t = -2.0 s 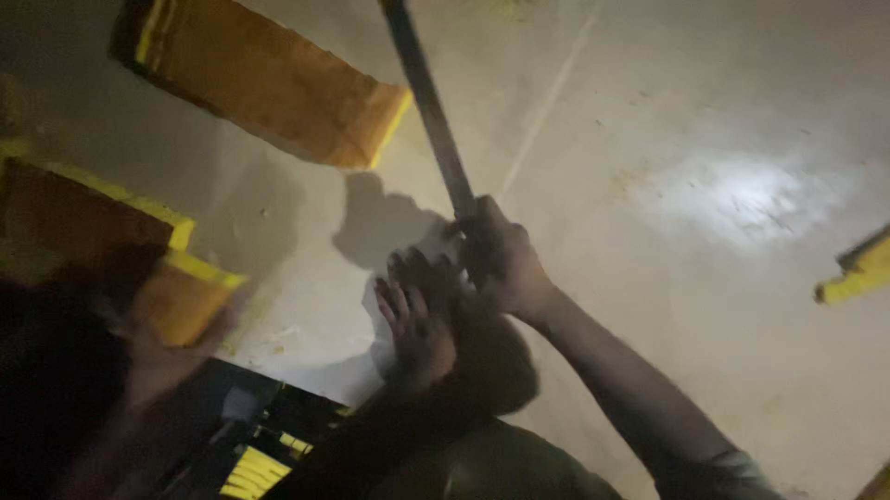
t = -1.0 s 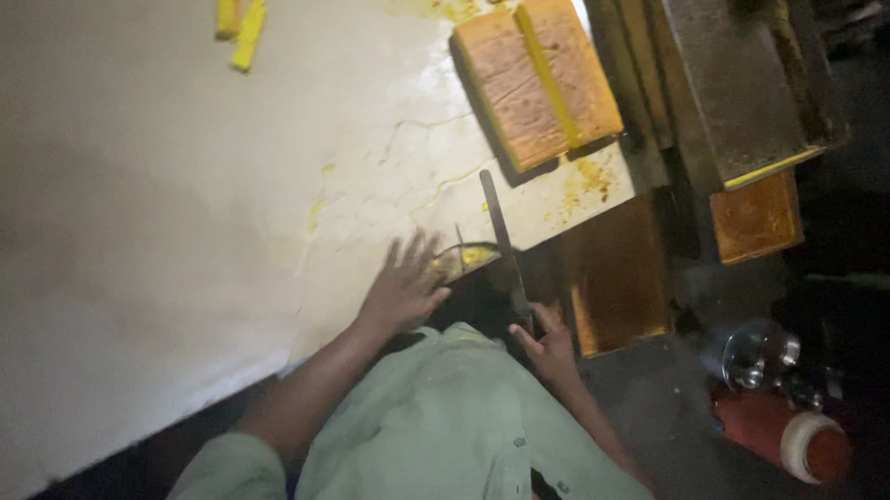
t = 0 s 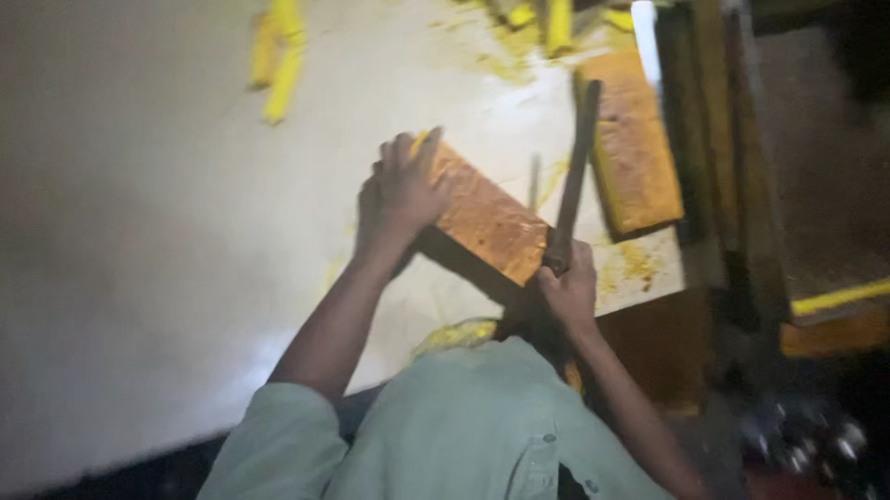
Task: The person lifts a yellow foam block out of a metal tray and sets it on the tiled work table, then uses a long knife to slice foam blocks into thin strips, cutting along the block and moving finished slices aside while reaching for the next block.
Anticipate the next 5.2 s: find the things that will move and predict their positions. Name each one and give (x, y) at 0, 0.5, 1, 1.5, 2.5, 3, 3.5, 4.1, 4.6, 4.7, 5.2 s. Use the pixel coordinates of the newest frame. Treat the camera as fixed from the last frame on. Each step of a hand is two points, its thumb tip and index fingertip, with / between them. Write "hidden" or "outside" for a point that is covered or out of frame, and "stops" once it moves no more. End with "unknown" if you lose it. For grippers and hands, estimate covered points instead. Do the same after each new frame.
long knife: (576, 174) (436, 295) (424, 333) (346, 298) (415, 356) (330, 284) (356, 332) (379, 369) (332, 356) (363, 394) (291, 320)
brown-topped yellow foam block: (476, 219) (281, 341) (272, 349) (239, 384) (253, 365) (254, 363) (258, 366) (258, 370) (257, 364) stops
left hand: (449, 179)/(435, 132) (344, 316)/(300, 297) (354, 359)/(333, 282) (333, 352)/(313, 315) (346, 354)/(340, 335) (319, 340)/(303, 304) (325, 348)/(304, 310) (318, 351)/(298, 313) (310, 352)/(288, 312) (311, 351)/(290, 312) (304, 347)/(283, 316)
right hand: (542, 270)/(552, 240) (441, 372)/(441, 354) (427, 408)/(442, 384) (371, 372)/(382, 348) (417, 433)/(428, 419) (364, 375)/(374, 340) (384, 427)/(391, 387) (396, 431)/(407, 428) (352, 456)/(361, 397) (371, 483)/(378, 431) (320, 418)/(328, 378)

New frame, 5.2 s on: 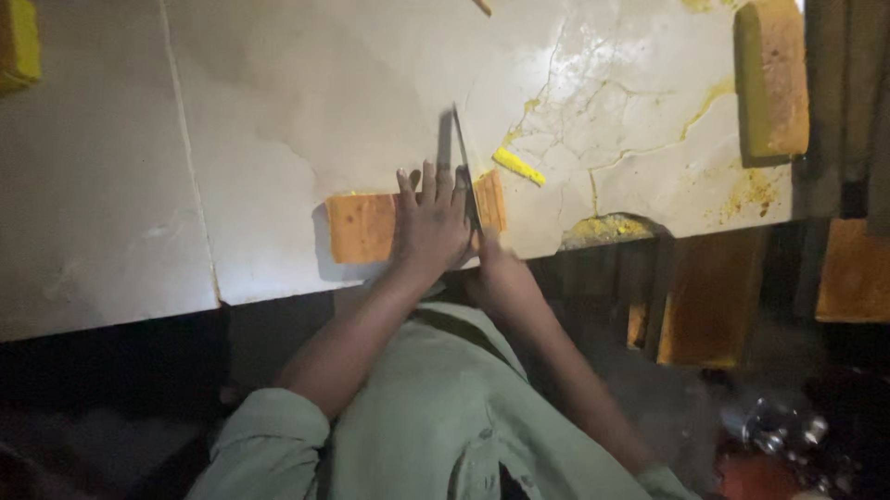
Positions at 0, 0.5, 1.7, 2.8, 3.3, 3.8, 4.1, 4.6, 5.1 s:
long knife: (469, 178) (467, 172) (460, 209) (471, 267) (445, 207) (433, 166) (462, 270) (426, 194) (422, 169)
left hand: (465, 213)/(453, 177) (463, 210)/(451, 164) (454, 215)/(440, 170) (444, 220)/(431, 176) (439, 217)/(426, 170) (432, 209)/(417, 166) (432, 219)/(418, 173) (424, 212)/(411, 170) (421, 208)/(405, 166)
right hand: (476, 278)/(488, 243) (471, 273)/(485, 243) (469, 311)/(490, 263) (471, 350)/(482, 306) (454, 294)/(462, 265) (442, 267)/(454, 232) (469, 352)/(478, 324) (429, 302)/(446, 255) (425, 270)/(448, 233)

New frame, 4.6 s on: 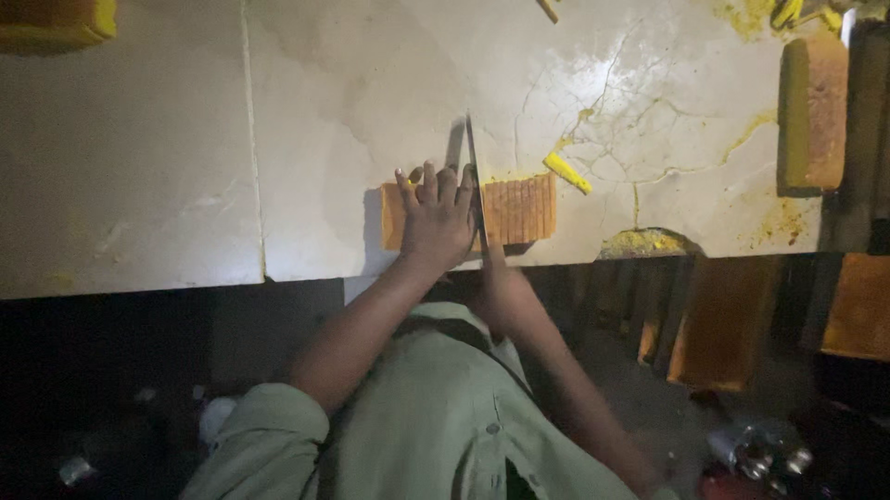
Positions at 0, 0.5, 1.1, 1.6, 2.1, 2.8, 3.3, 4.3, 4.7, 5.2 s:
long knife: (478, 192) (473, 167) (470, 186) (467, 225) (465, 244) (464, 246) (440, 157) (456, 248) (424, 172) (434, 175)
left hand: (472, 209)/(464, 167) (468, 205)/(458, 162) (461, 211)/(453, 165) (460, 211)/(449, 168) (448, 205)/(437, 163) (450, 215)/(440, 170) (444, 208)/(432, 170) (436, 212)/(425, 167) (430, 206)/(416, 162) (425, 208)/(414, 161)
right hand: (472, 297)/(491, 253) (466, 266)/(490, 232) (463, 282)/(486, 243) (473, 321)/(490, 289) (471, 331)/(483, 289) (450, 351)/(469, 296) (443, 274)/(460, 236) (466, 339)/(476, 301) (424, 280)/(448, 236) (442, 280)/(453, 239)

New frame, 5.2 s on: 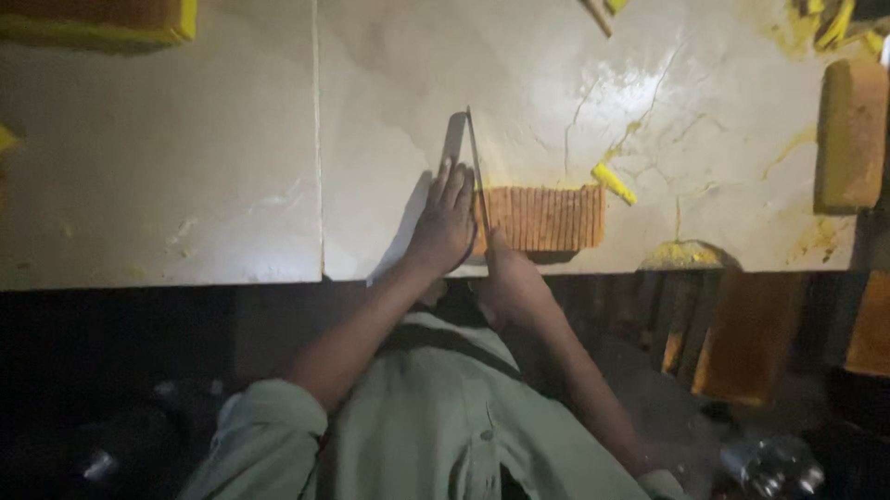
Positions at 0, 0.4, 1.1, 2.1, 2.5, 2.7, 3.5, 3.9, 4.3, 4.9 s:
long knife: (480, 181) (488, 259) (484, 257) (460, 166) (468, 250) (462, 183) (463, 267) (472, 173) (635, 229) (624, 130)
thin yellow foam slice with brown face: hidden hidden hidden hidden hidden hidden hidden (434, 214) (400, 207) outside
left hand: (473, 213)/(466, 166) (473, 217)/(463, 173) (467, 216)/(457, 171) (455, 211)/(450, 164) (454, 216)/(447, 168) (455, 210)/(444, 165) (443, 220)/(437, 176) (433, 203)/(419, 180) (422, 207)/(411, 195) (509, 211)/(497, 157)
right hand: (484, 283)/(495, 243) (500, 345)/(506, 320) (489, 322)/(495, 328) (459, 277)/(476, 235) (465, 343)/(481, 298) (461, 274)/(474, 260) (442, 362)/(470, 325) (462, 283)/(475, 245) (589, 297)/(606, 281) (626, 213)/(630, 197)

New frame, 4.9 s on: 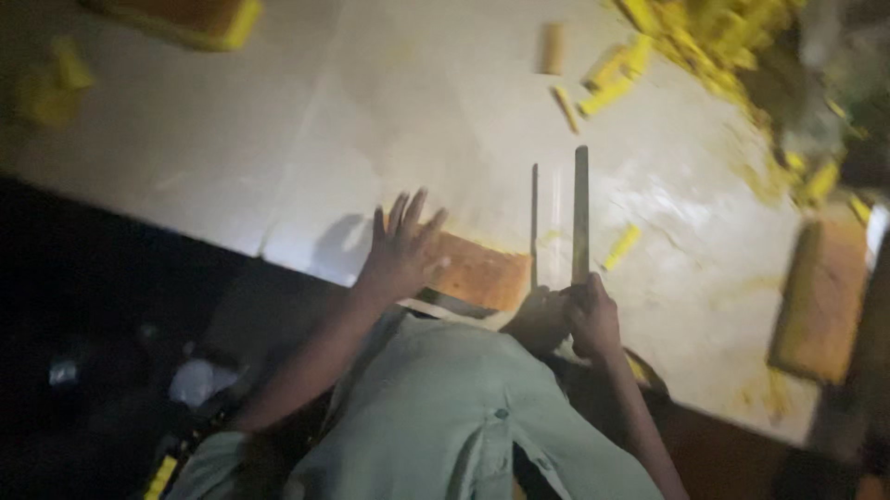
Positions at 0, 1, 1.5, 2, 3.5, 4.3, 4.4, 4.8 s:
long knife: (581, 225) (248, 64) (375, 175) (719, 312) (712, 401) (548, 322) (529, 315) (547, 264)
brown-topped yellow foam block: (459, 268) (146, 65) (118, 42) hidden hidden hidden hidden hidden
brown-topped yellow foam block: (823, 294) (823, 294) (823, 294) (823, 294) (716, 257) (472, 263) (466, 268) (461, 270)
left hand: (442, 260)/(437, 208) (253, 160)/(217, 135) (258, 163)/(225, 132) (468, 311)/(462, 266) (698, 292)/(744, 237) (518, 315)/(549, 251) (520, 316)/(544, 254) (535, 293)/(547, 253)
right hand: (565, 302)/(575, 289) (266, 128)/(265, 104) (421, 216)/(430, 191) (669, 374)/(672, 372) (684, 460)/(693, 467) (530, 408)/(544, 389) (519, 385)/(528, 371) (520, 346)/(543, 327)

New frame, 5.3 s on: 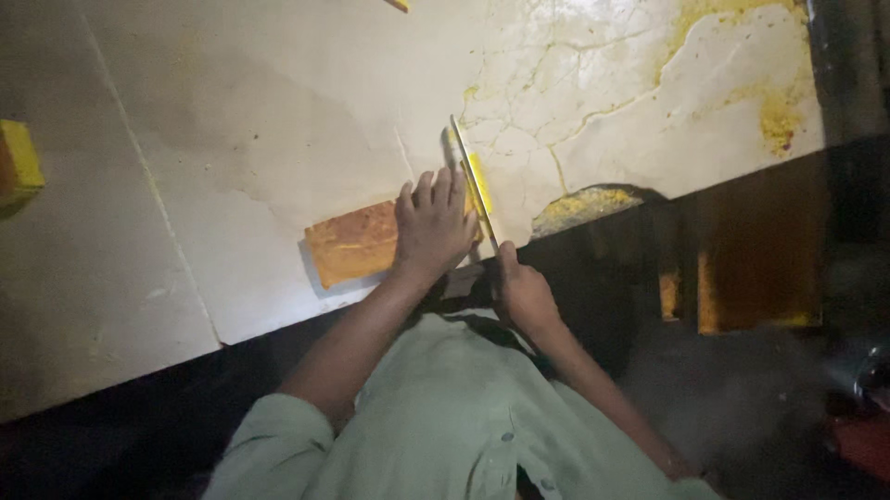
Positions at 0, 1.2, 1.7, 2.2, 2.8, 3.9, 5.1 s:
long knife: (474, 187) (483, 211) (497, 252) (441, 164) (433, 155) (455, 215) (471, 251)
left hand: (475, 222)/(461, 184) (467, 211)/(445, 168) (460, 212)/(439, 169) (454, 212)/(431, 170) (447, 206)/(424, 164) (442, 217)/(416, 175) (431, 219)/(407, 179)
right hand: (501, 267)/(504, 270) (520, 301)/(520, 269) (513, 339)/(523, 294) (478, 263)/(486, 231) (462, 258)/(477, 224) (488, 317)/(494, 271) (502, 320)/(506, 318)

